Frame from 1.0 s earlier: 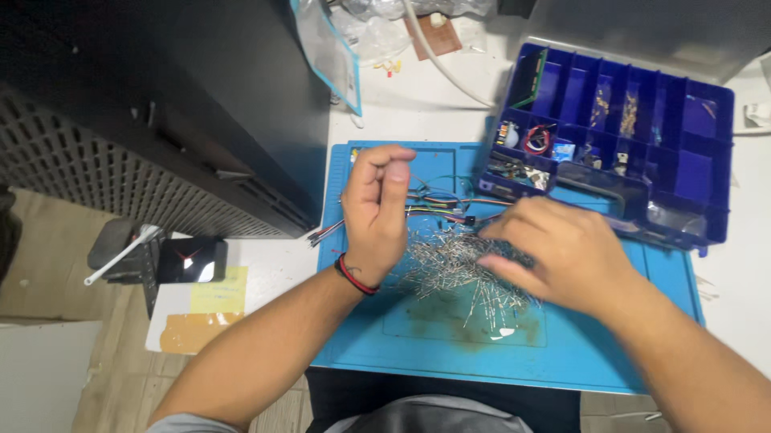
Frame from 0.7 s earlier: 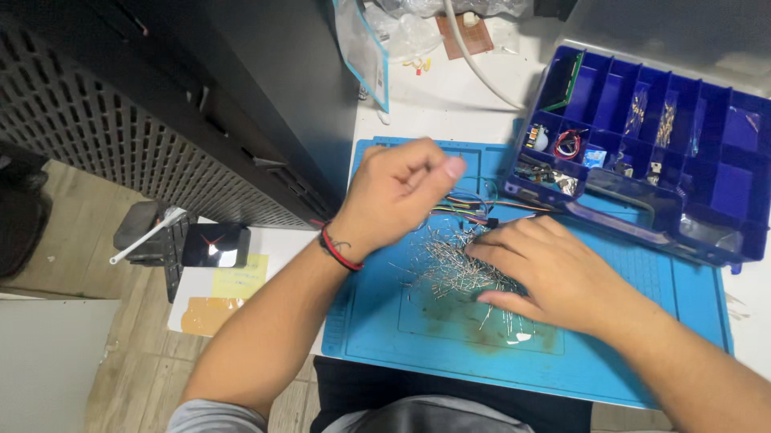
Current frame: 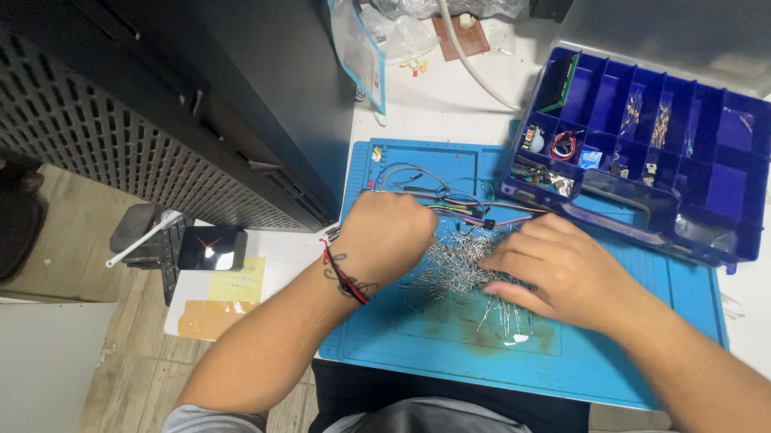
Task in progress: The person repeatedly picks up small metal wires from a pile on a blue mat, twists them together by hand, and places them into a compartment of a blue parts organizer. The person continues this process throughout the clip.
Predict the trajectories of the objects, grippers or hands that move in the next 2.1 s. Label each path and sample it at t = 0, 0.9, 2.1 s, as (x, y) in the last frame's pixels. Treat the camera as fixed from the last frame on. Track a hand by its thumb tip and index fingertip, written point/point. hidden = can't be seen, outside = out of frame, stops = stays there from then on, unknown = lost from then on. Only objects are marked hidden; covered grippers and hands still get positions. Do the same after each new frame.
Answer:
left hand: (431, 242)/(411, 239) (430, 238)/(420, 244) (512, 234)/(529, 225)
right hand: (484, 291)/(488, 268) (494, 277)/(493, 265) (518, 240)/(521, 231)

